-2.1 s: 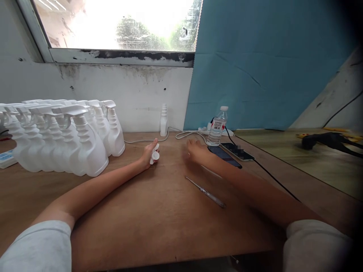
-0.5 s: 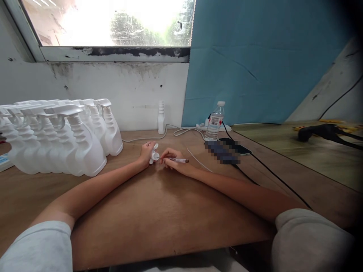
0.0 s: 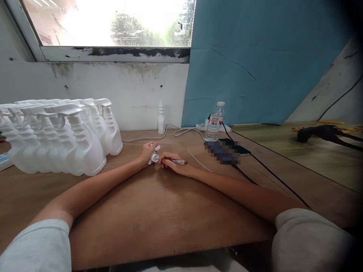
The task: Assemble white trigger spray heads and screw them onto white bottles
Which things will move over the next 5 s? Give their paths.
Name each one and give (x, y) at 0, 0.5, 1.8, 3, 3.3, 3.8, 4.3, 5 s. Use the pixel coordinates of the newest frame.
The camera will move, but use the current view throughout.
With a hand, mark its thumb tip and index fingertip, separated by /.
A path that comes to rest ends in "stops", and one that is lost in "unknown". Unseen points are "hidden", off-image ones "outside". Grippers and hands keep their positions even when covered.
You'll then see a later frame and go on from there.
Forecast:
screwdriver with clear handle: (175, 161) (174, 163) (171, 166) (179, 157) (181, 156) (190, 150) stops
white trigger spray head: (154, 156) (153, 154) hidden (156, 152) (156, 151) (157, 150) (166, 154) (165, 154)
right hand: (164, 161)/(160, 165) (161, 161)/(158, 165) (162, 161)/(155, 153) (166, 152)/(164, 148) (168, 149)/(165, 147) (180, 141)/(178, 143) stops

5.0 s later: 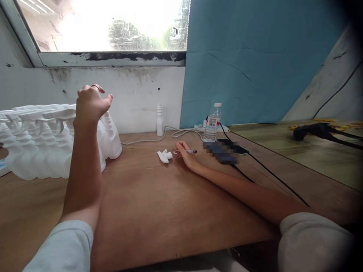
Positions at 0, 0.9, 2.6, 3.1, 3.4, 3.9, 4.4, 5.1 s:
screwdriver with clear handle: (188, 151) (192, 105) hidden hidden hidden (200, 106) (192, 108) (194, 105)
white trigger spray head: hidden (165, 97) hidden hidden hidden (177, 106) (168, 103) (155, 88)
white plastic bottle: (112, 140) (161, 153) (151, 125) (152, 123) (153, 123) (153, 127) stops
left hand: (115, 97)/(106, 93) (154, 91)/(156, 79) (147, 125)/(145, 123) (154, 130)/(148, 125) (155, 124)/(148, 122) (175, 98)/(176, 94) (171, 95)/(171, 99) (167, 76)/(158, 89)
right hand: (178, 144)/(177, 147) (162, 105)/(163, 106) unknown

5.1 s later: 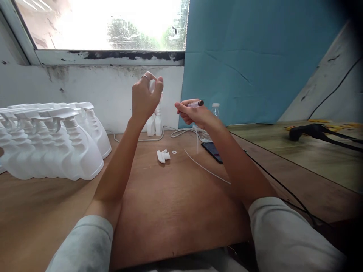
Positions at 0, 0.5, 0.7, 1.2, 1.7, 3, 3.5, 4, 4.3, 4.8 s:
screwdriver with clear handle: (192, 104) (184, 120) (201, 92) (182, 111) (173, 119) (178, 117) (180, 114) (177, 135) (176, 133) (178, 128)
white trigger spray head: (153, 87) (151, 101) (153, 109) (158, 114) (155, 110) (156, 122) (156, 130) (149, 150) stops
thin white dip tube: (196, 132) (199, 154) stops
left hand: (165, 76)/(156, 89) (155, 82)/(151, 95) (159, 95)/(155, 102) (161, 102)/(158, 107) (153, 96)/(151, 103) (168, 111)/(164, 117) (167, 122)/(162, 125) (162, 148)/(156, 149) (160, 140)/(154, 139) (79, 94)/(65, 94)
right hand: (172, 105)/(181, 114) (175, 119)/(180, 123) (181, 92)/(175, 105) (167, 114)/(172, 115) (162, 116)/(167, 119) (163, 120)/(168, 122) (166, 122)/(170, 124) (175, 148)/(176, 147) (173, 147)/(176, 146) (172, 141)/(175, 141)

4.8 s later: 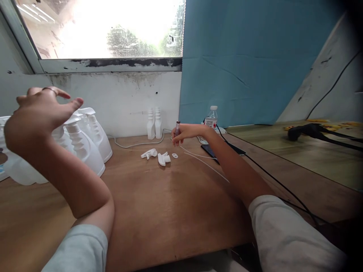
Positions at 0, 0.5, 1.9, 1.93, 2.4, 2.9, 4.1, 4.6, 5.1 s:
screwdriver with clear handle: (178, 131) (179, 121) (217, 85) (219, 84) (237, 79) hidden (308, 56) (297, 64) (303, 57)
white trigger spray head: (69, 122) (92, 110) (202, 78) (201, 81) (215, 81) hidden (294, 38) (288, 40) (295, 32)
white plastic bottle: (88, 155) (97, 154) (162, 101) (160, 102) (155, 112) (169, 121) (136, 129) stops
thin white dip tube: hidden hidden hidden hidden hidden hidden (209, 54) (204, 64) (208, 58)
left hand: (82, 101)/(69, 101) (90, 108)/(93, 102) (155, 116)/(157, 93) (154, 117)/(156, 96) (151, 97)/(152, 102) (175, 131)/(169, 108) (137, 129)/(132, 123) (135, 129)/(134, 128) unknown
right hand: (172, 144)/(175, 144) (168, 128)/(168, 131) unknown

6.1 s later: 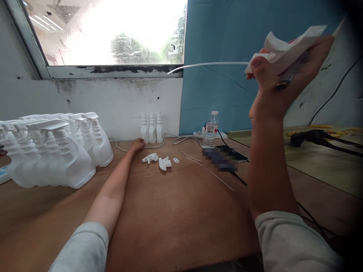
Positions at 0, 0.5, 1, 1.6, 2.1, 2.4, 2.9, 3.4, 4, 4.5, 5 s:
screwdriver with clear handle: (293, 70) (239, 87) (221, 96) (201, 107) (200, 110) (200, 115) (196, 116) (197, 117) (194, 111) (186, 116) (194, 114)
white trigger spray head: (284, 53) (222, 85) (200, 88) (174, 92) (173, 99) (172, 105) (153, 94) (151, 91) (156, 111) (158, 113) (161, 113)
thin white dip tube: (207, 63) (186, 106) (189, 112) (194, 124) (214, 119) (209, 130) (205, 141) (203, 166) stops
left hand: (146, 141)/(145, 140) (146, 122)/(146, 121) (187, 113)/(186, 102) (168, 92)/(167, 88) (175, 98)/(172, 92) (179, 104)/(175, 102) (160, 93)/(152, 90) (157, 90)/(149, 88) (161, 96)/(159, 108) (165, 103)/(158, 108) (168, 102)/(162, 101)
right hand: (262, 60)/(291, 63) (210, 97)/(226, 86) unknown

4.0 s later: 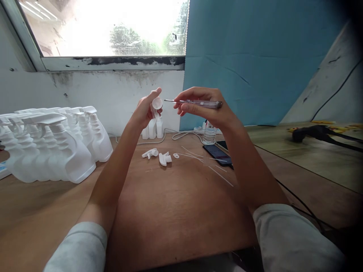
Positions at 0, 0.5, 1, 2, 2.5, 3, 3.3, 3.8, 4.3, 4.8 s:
screwdriver with clear handle: (197, 103) (189, 109) (197, 106) (190, 112) (184, 122) (183, 121) (185, 117) (182, 121) (195, 108) (201, 98)
white trigger spray head: (157, 104) (159, 107) (161, 107) (160, 108) (160, 111) (160, 110) (158, 111) (158, 108) (161, 109) (159, 114)
left hand: (162, 88)/(160, 101) (166, 95)/(158, 101) (169, 95)/(163, 94) (168, 97)/(166, 102) (167, 99)/(164, 106) (167, 98)/(163, 107) (165, 97)/(161, 107) (163, 86)/(164, 103) (167, 93)/(166, 101) (167, 107)/(163, 112)
right hand: (179, 105)/(176, 104) (174, 110)/(171, 114) (183, 107)/(178, 115) (179, 112)/(167, 104) (170, 118)/(158, 116) (168, 119)/(159, 116) (170, 119)/(160, 114) (168, 117)/(160, 113) (174, 108)/(168, 105) (181, 98)/(174, 103)

